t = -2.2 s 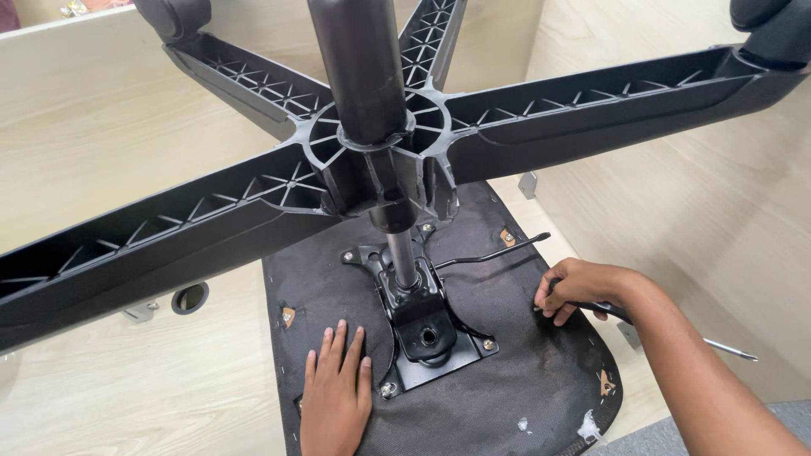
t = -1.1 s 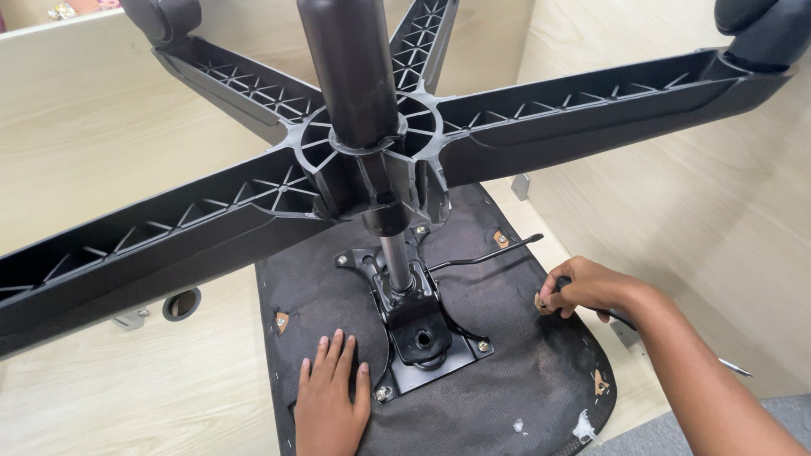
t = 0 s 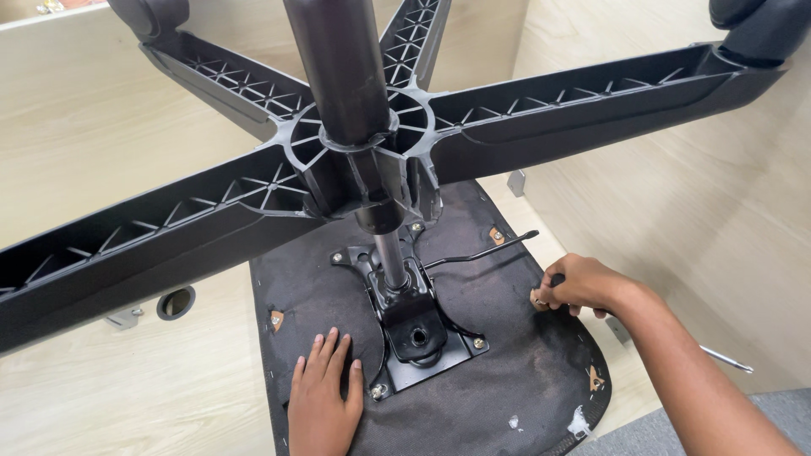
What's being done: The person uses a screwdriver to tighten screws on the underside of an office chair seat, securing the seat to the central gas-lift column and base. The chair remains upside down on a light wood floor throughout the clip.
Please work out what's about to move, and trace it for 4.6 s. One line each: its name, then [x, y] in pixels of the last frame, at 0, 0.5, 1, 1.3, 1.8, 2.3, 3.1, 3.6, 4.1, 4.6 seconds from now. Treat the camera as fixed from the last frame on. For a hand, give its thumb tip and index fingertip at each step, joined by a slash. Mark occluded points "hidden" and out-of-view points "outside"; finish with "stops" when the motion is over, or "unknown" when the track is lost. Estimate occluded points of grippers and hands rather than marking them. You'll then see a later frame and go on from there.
black-handled screwdriver: [611, 308] [595, 310] [593, 307] [589, 309] [593, 307] [621, 302] [595, 258] [581, 239] [578, 255] [576, 256]
right hand: [545, 306]/[551, 304] [536, 305]/[550, 303] [535, 301]/[548, 303] [534, 298]/[551, 307] [533, 299]/[552, 305] [549, 267]/[561, 256] [593, 207]/[616, 172] [586, 202]/[613, 182] [586, 209]/[607, 199] [586, 213]/[608, 202]

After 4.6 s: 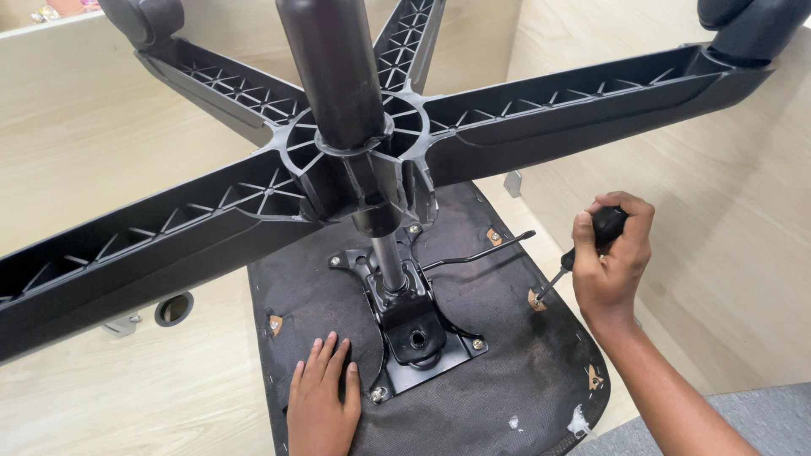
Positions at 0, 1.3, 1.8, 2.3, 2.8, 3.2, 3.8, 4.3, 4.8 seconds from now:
black-handled screwdriver: [572, 256] [555, 257] [559, 255] [563, 253] [559, 252] [561, 253] stops
right hand: [581, 213]/[602, 202] [558, 222]/[570, 210] [569, 220]/[574, 204] [588, 218]/[581, 198] [570, 212]/[570, 192] [575, 210]/[576, 193] [580, 210]/[581, 194] [576, 214]/[584, 199] [584, 217]/[580, 199]

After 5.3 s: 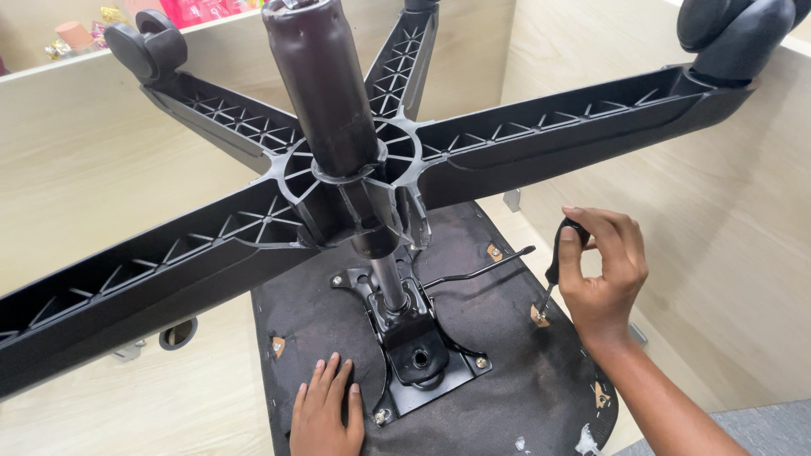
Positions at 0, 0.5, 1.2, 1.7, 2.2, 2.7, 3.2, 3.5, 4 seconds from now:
right hand: [569, 229]/[568, 211] [565, 229]/[568, 214] [568, 224]/[573, 218] [562, 226]/[577, 216] [559, 226]/[573, 220] [563, 232]/[566, 220] [560, 226]/[566, 218] [548, 224]/[565, 220] [559, 233]/[559, 216]

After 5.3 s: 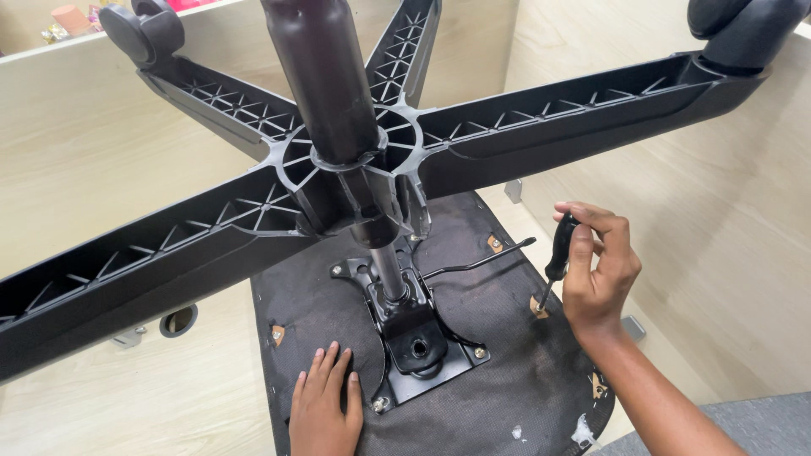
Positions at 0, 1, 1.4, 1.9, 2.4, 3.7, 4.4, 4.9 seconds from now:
right hand: [574, 224]/[574, 216] [566, 222]/[567, 206] [571, 223]/[568, 209] [563, 222]/[568, 210] [561, 222]/[564, 208] [572, 214]/[562, 198] [573, 215]/[562, 202] [556, 215]/[561, 205]

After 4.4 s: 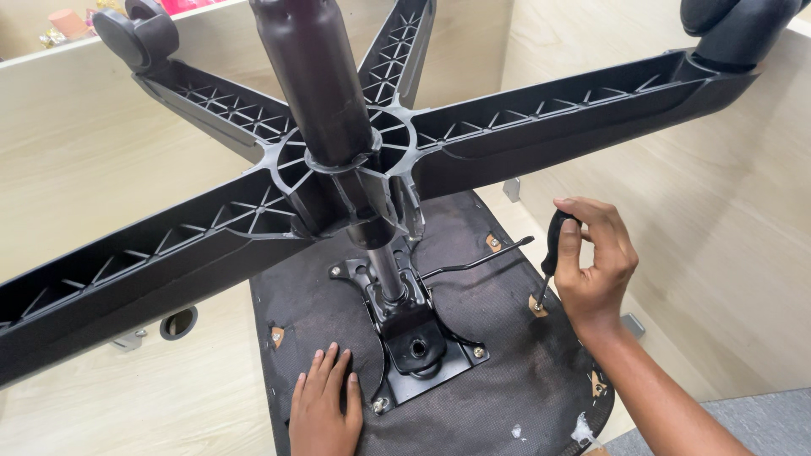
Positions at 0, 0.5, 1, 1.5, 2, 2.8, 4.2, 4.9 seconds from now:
left hand: [350, 378]/[343, 352] [350, 379]/[343, 353] [353, 379]/[345, 354] [354, 378]/[346, 353] [355, 378]/[348, 353] [352, 377]/[348, 353] [350, 378]/[343, 354] [360, 332]/[342, 309]
right hand: [569, 216]/[558, 203] [553, 215]/[557, 205] [562, 225]/[556, 206] [562, 218]/[559, 206] [550, 221]/[552, 209] [551, 226]/[536, 214] [554, 220]/[547, 208] [548, 222]/[540, 211]

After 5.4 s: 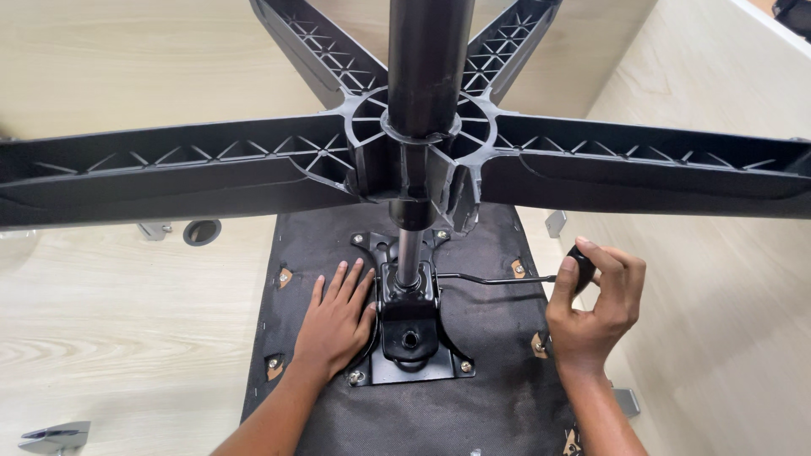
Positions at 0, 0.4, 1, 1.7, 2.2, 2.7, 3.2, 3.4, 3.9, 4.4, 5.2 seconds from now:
left hand: [373, 306]/[368, 270] [373, 312]/[369, 271] [374, 311]/[370, 272] [374, 311]/[371, 271] [378, 339]/[376, 313] [375, 363]/[375, 319] [374, 359]/[374, 321] [371, 353]/[374, 322] [366, 349]/[374, 322] [362, 345]/[371, 321] [354, 335]/[361, 314]
right hand: [573, 257]/[581, 244] [578, 256]/[581, 241] [585, 257]/[592, 248] [588, 257]/[586, 242] [596, 264]/[590, 252] [575, 265]/[595, 258] [592, 281]/[600, 260] [577, 269]/[596, 259] [576, 263]/[592, 256] [567, 266]/[581, 251] [572, 268]/[580, 259]

